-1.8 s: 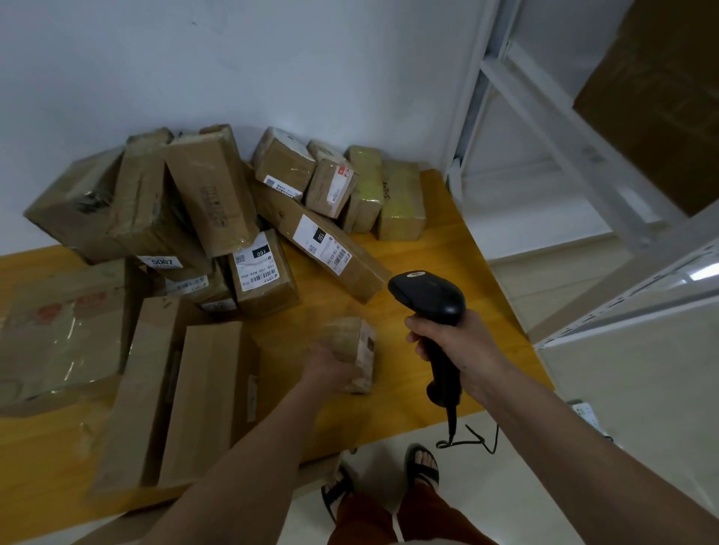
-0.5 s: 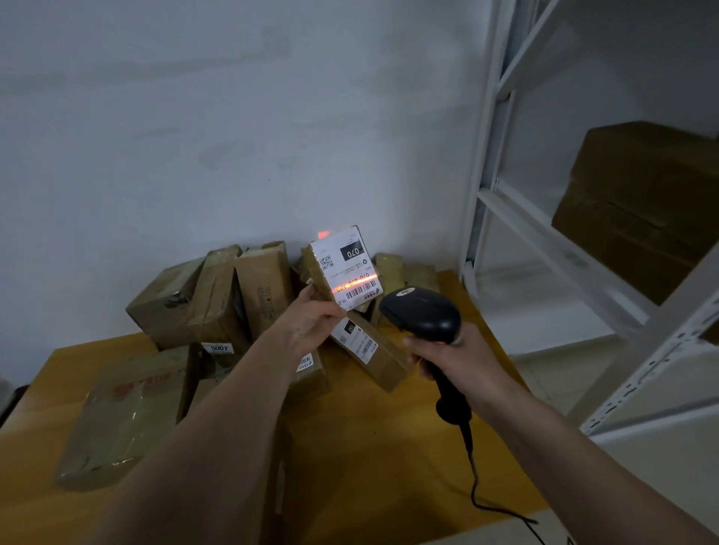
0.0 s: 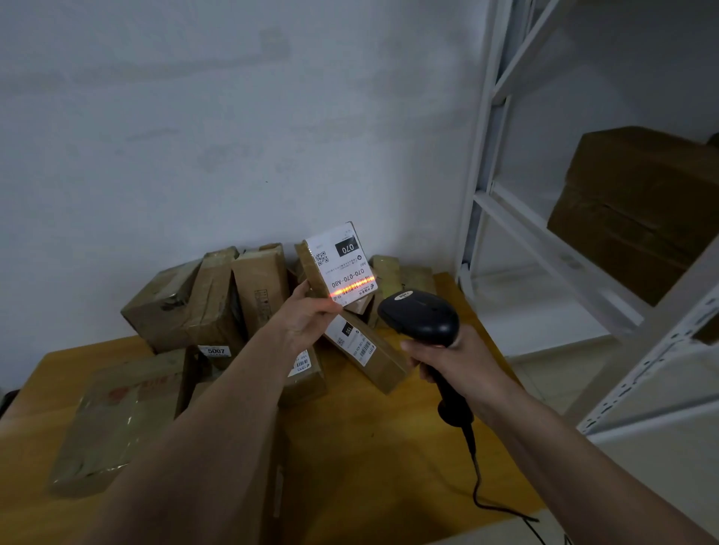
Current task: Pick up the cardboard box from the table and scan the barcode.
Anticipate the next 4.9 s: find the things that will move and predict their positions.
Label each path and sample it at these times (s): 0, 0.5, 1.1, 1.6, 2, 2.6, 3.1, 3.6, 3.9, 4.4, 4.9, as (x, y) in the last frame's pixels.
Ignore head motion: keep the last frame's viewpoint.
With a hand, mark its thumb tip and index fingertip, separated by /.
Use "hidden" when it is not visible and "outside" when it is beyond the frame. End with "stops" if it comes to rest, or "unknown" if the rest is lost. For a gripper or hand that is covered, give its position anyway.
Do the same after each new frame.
black handheld barcode scanner: (433, 346) (428, 350) (410, 346) (417, 351) (417, 357) (420, 362) (483, 396) outside outside outside outside
small cardboard box with 070 label: (336, 266) (342, 269) (330, 292) (332, 297) (333, 303) (336, 306) (399, 366) (640, 485) outside outside outside
left hand: (342, 309)/(330, 272) (339, 307)/(324, 278) (336, 254)/(322, 253) (341, 258)/(324, 255) (346, 264)/(329, 262) (350, 271)/(336, 267) (410, 326)/(407, 317) (694, 437)/(640, 397) outside outside outside
right hand: (402, 347)/(404, 349) (396, 349)/(397, 350) (380, 356)/(376, 345) (387, 365)/(386, 358) (388, 366)/(386, 367) (390, 371)/(391, 372) (449, 386)/(451, 382) outside outside outside outside

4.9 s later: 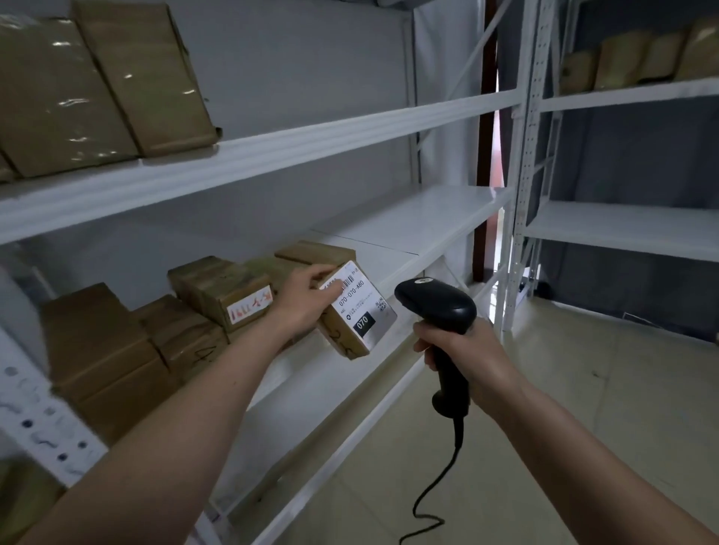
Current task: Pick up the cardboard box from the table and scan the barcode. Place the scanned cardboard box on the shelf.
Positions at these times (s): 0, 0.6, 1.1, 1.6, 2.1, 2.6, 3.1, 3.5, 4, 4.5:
black handheld barcode scanner: (444, 337) (397, 177) (360, 117) (329, 111) (337, 112) (293, 72) (260, 87) (244, 95) (219, 105) (188, 360)
small cardboard box with 070 label: (355, 310) (331, 209) (270, 97) (253, 107) (259, 81) outside outside outside outside outside
left hand: (340, 283)/(338, 267) (327, 165)/(314, 159) (285, 36)/(256, 40) (269, 42)/(234, 59) (283, 47)/(245, 30) outside outside outside outside (70, 445)/(51, 435)
right hand: (416, 331)/(418, 332) (369, 185)/(374, 174) (335, 105)/(339, 100) (305, 96)/(307, 95) (314, 100)/(313, 99) (261, 58)/(257, 56) (218, 70)/(216, 67) (203, 83)/(199, 81) (173, 89)/(174, 85) (146, 395)/(142, 387)

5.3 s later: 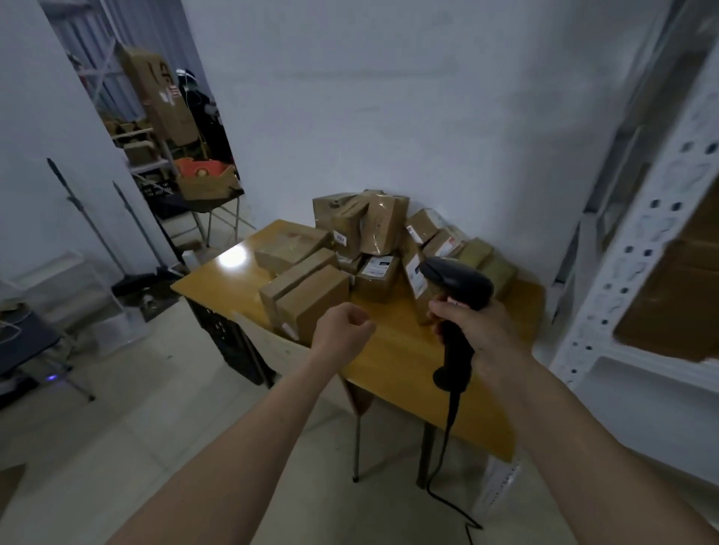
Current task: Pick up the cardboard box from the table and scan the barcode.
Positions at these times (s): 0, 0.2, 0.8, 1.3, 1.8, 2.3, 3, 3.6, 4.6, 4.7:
black handheld barcode scanner: (456, 315) (412, 306) (378, 262) (374, 261) (375, 270) (409, 290) (412, 295) (413, 299) (395, 256) (395, 254)
plain cardboard box with small white label: (313, 301) (313, 301) (313, 301) (320, 308) (335, 315) (384, 330) (381, 323) (388, 315) (390, 228) (389, 227)
left hand: (372, 317)/(367, 312) (345, 311)/(342, 305) (338, 277)/(330, 273) (322, 297)/(306, 275) (333, 302)/(323, 283) (373, 310)/(372, 288) (352, 321)/(350, 280) (363, 303)/(352, 294) (355, 216)/(357, 214) (354, 216)/(355, 214)
right hand: (427, 307)/(431, 305) (385, 299)/(389, 298) (360, 259)/(364, 255) (360, 256)/(363, 256) (363, 265)/(365, 263) (396, 284)/(398, 284) (398, 290)/(401, 290) (400, 293)/(401, 293) (383, 259)/(383, 256) (383, 257)/(383, 253)

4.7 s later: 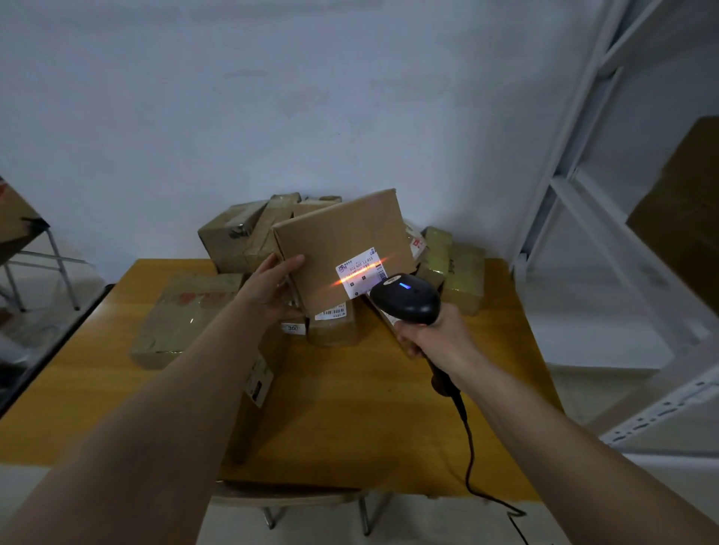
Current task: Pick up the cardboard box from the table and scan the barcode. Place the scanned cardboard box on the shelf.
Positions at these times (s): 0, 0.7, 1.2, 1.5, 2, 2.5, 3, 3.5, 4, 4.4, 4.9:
black handheld barcode scanner: (416, 320) (424, 338) (579, 455) outside hidden hidden hidden outside outside outside outside
plain cardboard box with small white label: (344, 252) (370, 291) (483, 363) (707, 491) outside outside outside outside outside outside outside
left hand: (306, 262)/(299, 253) (339, 308)/(316, 284) (471, 407)/(430, 346) outside/(646, 466) outside outside outside outside outside outside outside
right hand: (396, 329)/(396, 324) (396, 335)/(397, 334) (534, 428)/(540, 439) outside unknown

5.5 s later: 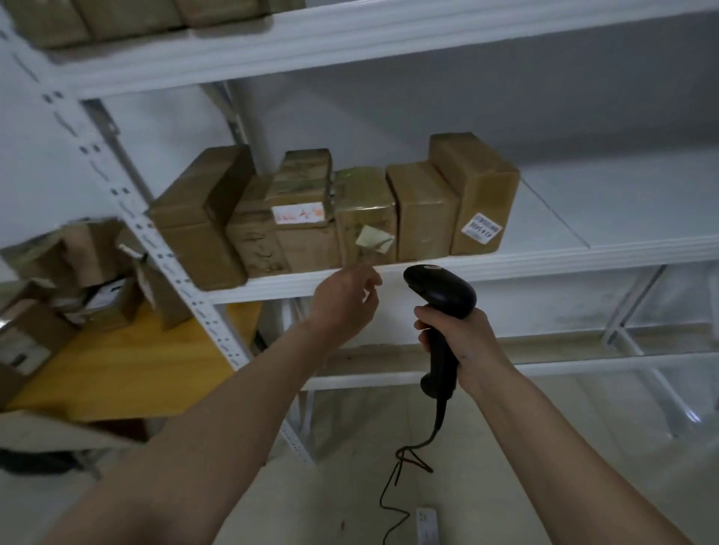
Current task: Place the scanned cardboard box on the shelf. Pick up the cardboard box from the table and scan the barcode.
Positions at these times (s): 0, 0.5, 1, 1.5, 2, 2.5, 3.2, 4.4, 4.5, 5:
black handheld barcode scanner: (442, 323) (183, 402) (6, 460) outside outside outside (2, 322) outside outside (7, 303)
flat taped cardboard box with 220 label: (25, 348) (25, 348) (25, 348) (25, 348) (25, 348) (26, 357) (65, 362) (90, 307) (89, 306) (99, 307)
left hand: (370, 290)/(377, 282) (119, 397)/(126, 387) outside outside outside outside outside/(1, 338) outside/(31, 282) outside/(29, 282) (3, 297)/(37, 272)
right hand: (415, 314)/(418, 314) (153, 403)/(159, 405) outside outside outside outside outside outside outside outside

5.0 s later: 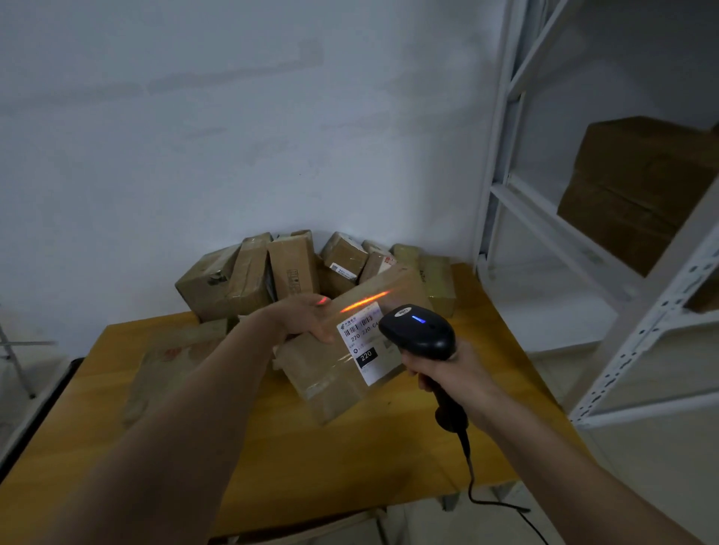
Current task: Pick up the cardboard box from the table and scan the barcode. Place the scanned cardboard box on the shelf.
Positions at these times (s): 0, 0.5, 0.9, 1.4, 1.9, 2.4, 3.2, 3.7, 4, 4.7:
black handheld barcode scanner: (428, 355) (550, 397) outside outside outside outside outside outside outside outside
flat taped cardboard box with 220 label: (352, 343) (455, 383) (638, 463) outside outside outside outside outside outside outside
left hand: (332, 345)/(330, 305) (453, 381)/(439, 333) (686, 482)/(636, 408) outside outside outside outside outside outside outside
right hand: (403, 363)/(404, 360) (517, 381)/(521, 381) outside outside outside outside outside outside outside outside

